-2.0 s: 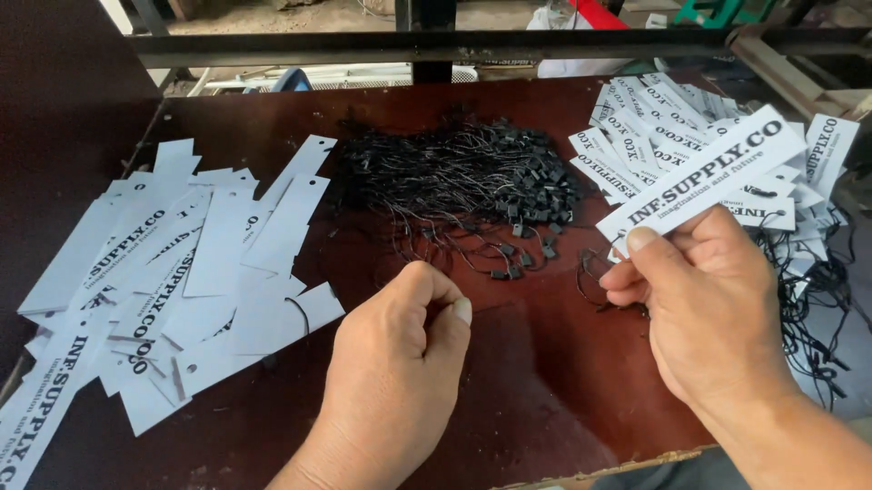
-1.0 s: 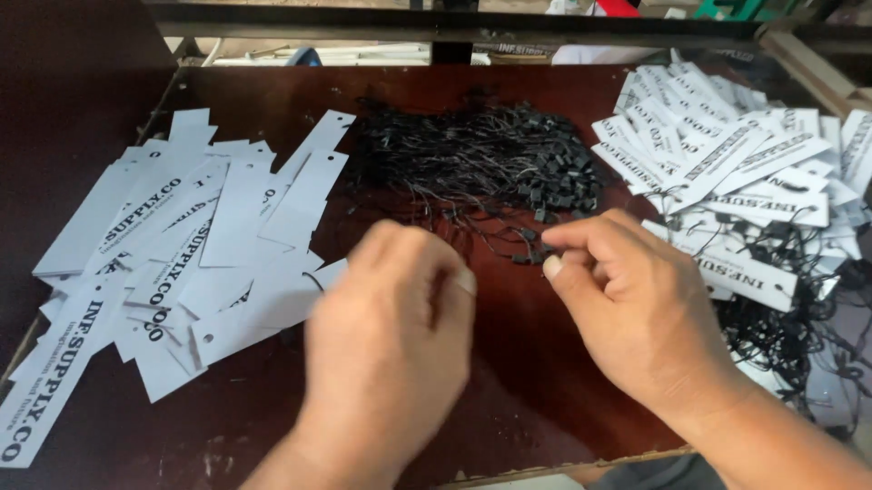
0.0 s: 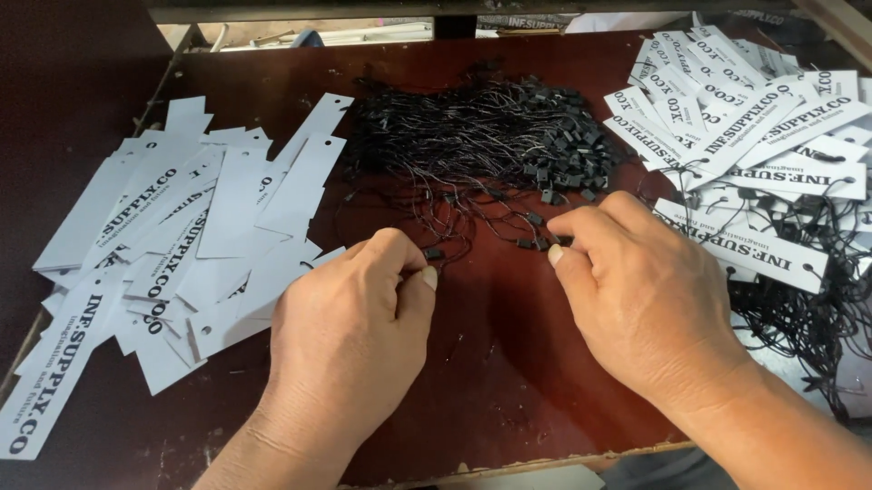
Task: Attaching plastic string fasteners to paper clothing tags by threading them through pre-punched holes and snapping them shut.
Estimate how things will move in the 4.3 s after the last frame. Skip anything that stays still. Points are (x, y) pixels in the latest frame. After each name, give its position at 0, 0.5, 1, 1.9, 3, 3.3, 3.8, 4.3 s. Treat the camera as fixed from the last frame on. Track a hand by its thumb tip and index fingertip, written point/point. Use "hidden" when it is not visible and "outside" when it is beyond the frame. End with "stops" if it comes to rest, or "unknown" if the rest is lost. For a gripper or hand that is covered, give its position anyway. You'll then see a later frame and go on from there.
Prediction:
black string fastener: (545, 238) (544, 243) (536, 227) (579, 251) (538, 250) (536, 252) (544, 283) (547, 305)
left hand: (413, 276)/(411, 289) (415, 276)/(408, 291) (418, 272)/(424, 279) (519, 223)/(523, 236) (522, 250)/(551, 244) (517, 259)/(526, 245) (479, 244)/(474, 238) (335, 195)/(266, 194)
right hand: (569, 246)/(559, 233) (572, 247)/(573, 253) (587, 235)/(594, 245) (634, 217)/(639, 208) (559, 271)/(559, 260) (544, 285)/(555, 284) (547, 274)/(554, 279) (551, 272)/(556, 282)

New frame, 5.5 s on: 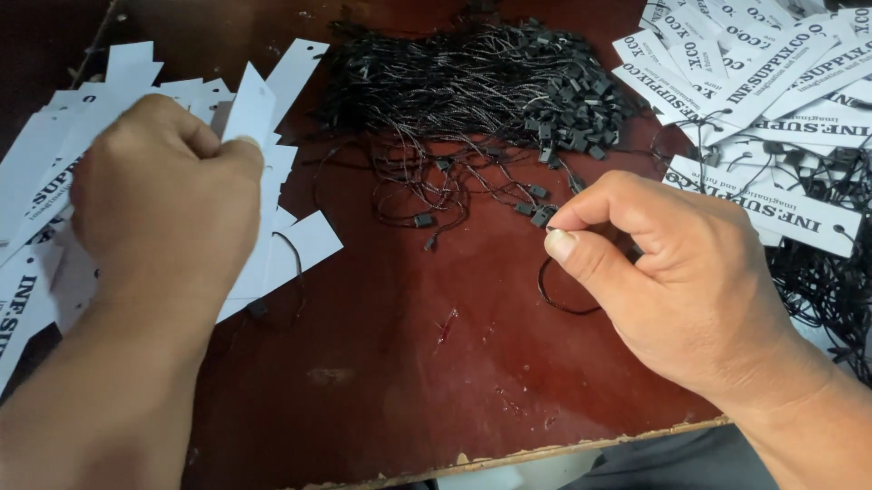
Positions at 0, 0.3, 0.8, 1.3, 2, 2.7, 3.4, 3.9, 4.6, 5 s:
white printed paper tag: (245, 122) (238, 117) (306, 128) (510, 188) (574, 223) (551, 306) (547, 304) (542, 304) (639, 333) (653, 326)
black string fastener: (550, 276) (549, 277) (552, 271) (567, 235) (575, 211) (571, 217) (568, 222) (568, 219) (546, 212) (545, 210)
left hand: (225, 162)/(215, 168) (224, 134)/(219, 130) (281, 179)/(270, 165) (452, 251)/(510, 154) (550, 252)/(576, 214) (559, 241)/(576, 243) (560, 238)/(571, 232) (548, 228)/(579, 234) (536, 222)/(528, 251) (532, 229)/(526, 255)
right hand: (561, 235)/(563, 246) (557, 236)/(563, 247) (560, 230)/(565, 243) (570, 223)/(579, 237) (579, 220)/(585, 224) (579, 224)/(582, 231) (584, 226)/(577, 232) (582, 224)/(581, 239) (573, 260)/(562, 269) (575, 266)/(564, 275)

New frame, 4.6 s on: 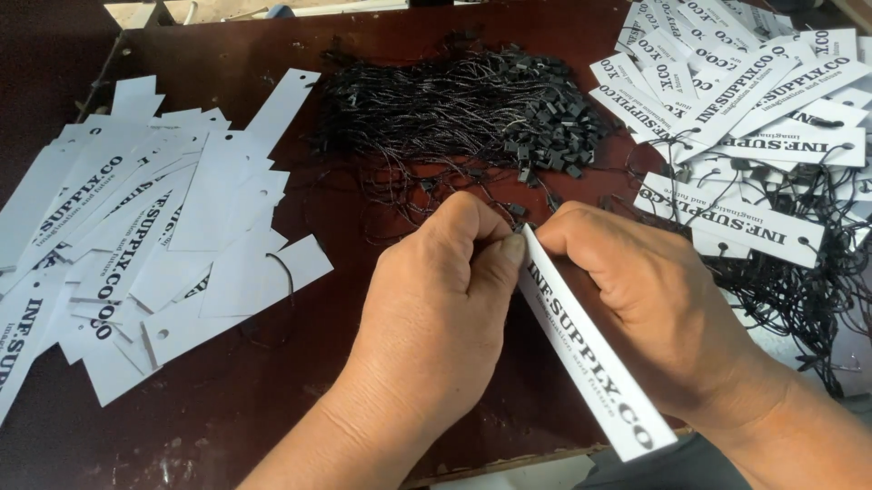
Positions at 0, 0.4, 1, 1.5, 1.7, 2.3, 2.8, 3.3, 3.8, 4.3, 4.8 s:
white printed paper tag: (590, 347) (604, 340) (634, 256) (635, 221) (665, 143) (822, 72) (800, 101) (722, 137) (678, 139) stops
black string fastener: (519, 231) (518, 230) (517, 244) (522, 256) (523, 232) (680, 177) (671, 201) hidden hidden hidden hidden
left hand: (511, 240)/(504, 268) (509, 247)/(502, 271) (517, 248)/(506, 267) (504, 250)/(497, 271) (502, 247)/(495, 270) (490, 257)/(492, 274) (510, 272)/(517, 286) (528, 273)/(528, 260) (390, 194)/(406, 188) (385, 222)/(392, 228) (386, 225)/(393, 229)
right hand: (544, 277)/(534, 285) (548, 281)/(536, 291) (533, 269)/(517, 247) (537, 267)/(520, 238) (566, 221)/(545, 226) (739, 134)/(751, 144) (749, 157)/(810, 122) (780, 131)/outside (574, 189)/(561, 181) (522, 224)/(513, 204) (527, 224)/(530, 226)

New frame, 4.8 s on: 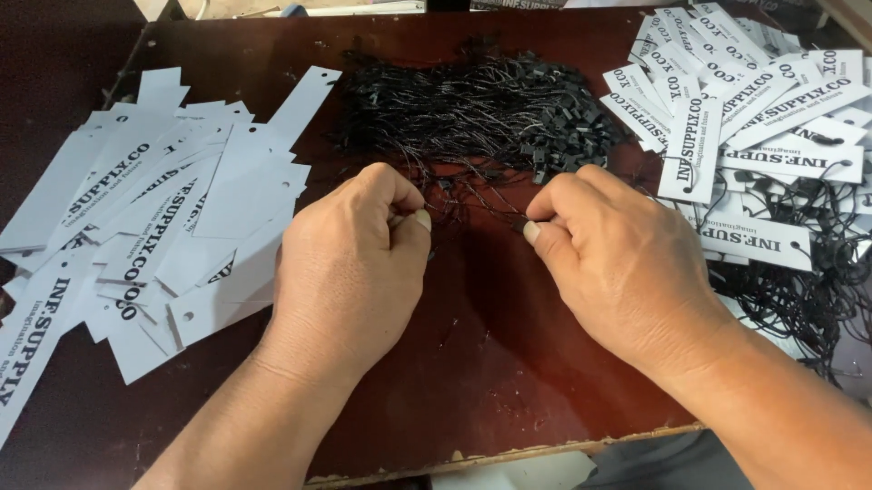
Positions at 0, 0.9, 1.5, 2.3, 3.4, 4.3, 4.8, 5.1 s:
white printed paper tag: (233, 180) (233, 180) (233, 180) (233, 180) (249, 171) (243, 132) (342, 166) (431, 212)
black string fastener: (518, 216) (541, 215) (643, 192) (523, 242) (533, 294) stops
left hand: (408, 220)/(414, 224) (511, 222)/(512, 218) (404, 188)/(416, 195) (506, 243)/(520, 206) (261, 186)/(212, 187) (223, 190)/(208, 184) (313, 189)/(347, 134) (395, 234)/(430, 155)
right hand: (542, 225)/(544, 227) (573, 200)/(576, 198) (700, 164)/(676, 176) (529, 253)/(539, 261) (553, 227)/(558, 243) stops

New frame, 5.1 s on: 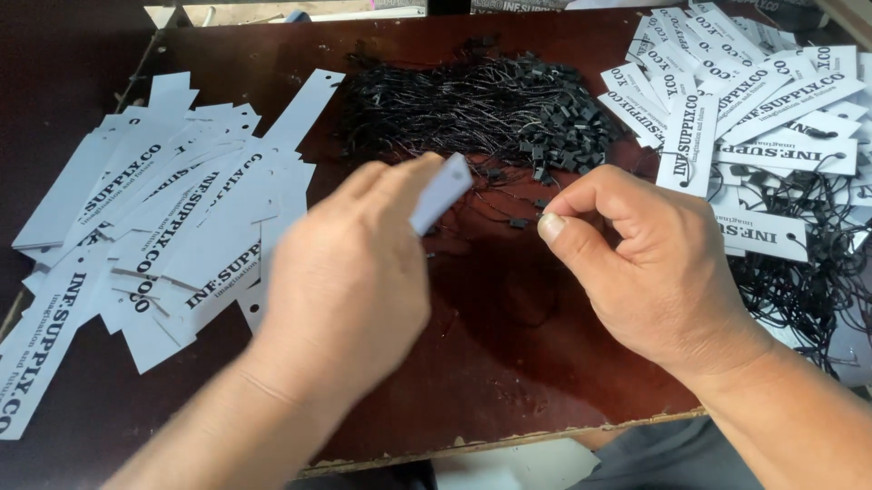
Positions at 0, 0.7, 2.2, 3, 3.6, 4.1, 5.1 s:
white printed paper tag: (429, 204) (520, 276) (777, 43) outside (761, 83) (769, 61) (769, 61)
black string fastener: (534, 286) (550, 209) (716, 118) (737, 128) (751, 79) (726, 93) (726, 93)
left hand: (396, 227)/(429, 152) (535, 228)/(555, 215) (439, 189)/(446, 203) (506, 224)/(507, 241) (502, 229)/(510, 243) (507, 224)/(511, 239) (492, 228)/(492, 243)
right hand: (551, 220)/(556, 233) (553, 213)/(559, 225) (774, 102)/(788, 109) (782, 111)/(829, 89) (807, 58)/(828, 43) (814, 77)/outside (570, 219)/(560, 183)

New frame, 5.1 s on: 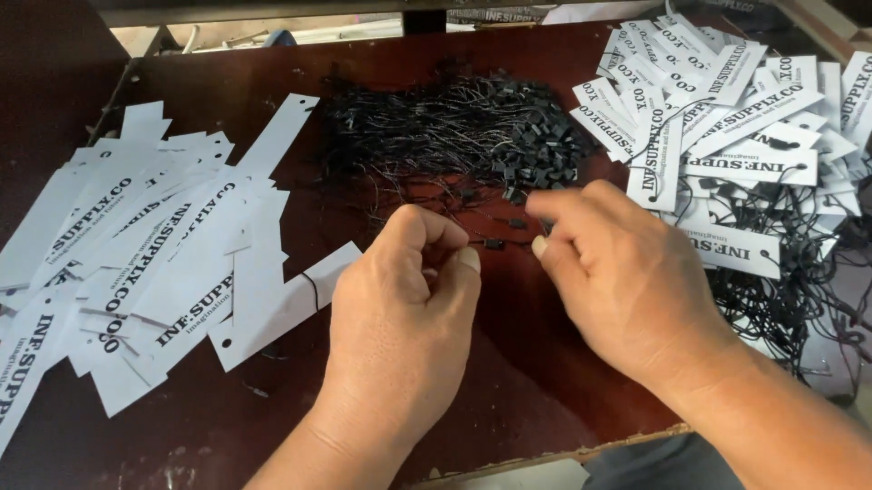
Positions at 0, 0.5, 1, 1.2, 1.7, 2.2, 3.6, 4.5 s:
black string fastener: (525, 238) (534, 240) (539, 233) (548, 218) (594, 196) (531, 233) (526, 240) (536, 255)
left hand: (461, 255)/(462, 270) (464, 262)/(467, 272) (511, 235)/(541, 197) (507, 224)/(505, 236) (475, 211)/(479, 218) (528, 206)/(498, 242) (499, 248)/(529, 168) (248, 201)/(194, 151)
right hand: (543, 240)/(531, 204) (559, 225)/(563, 242) (578, 232)/(558, 230) (585, 219)/(572, 205) (665, 187)/(645, 172) (531, 245)/(526, 244) (546, 247)/(535, 228) (548, 241)/(553, 249)

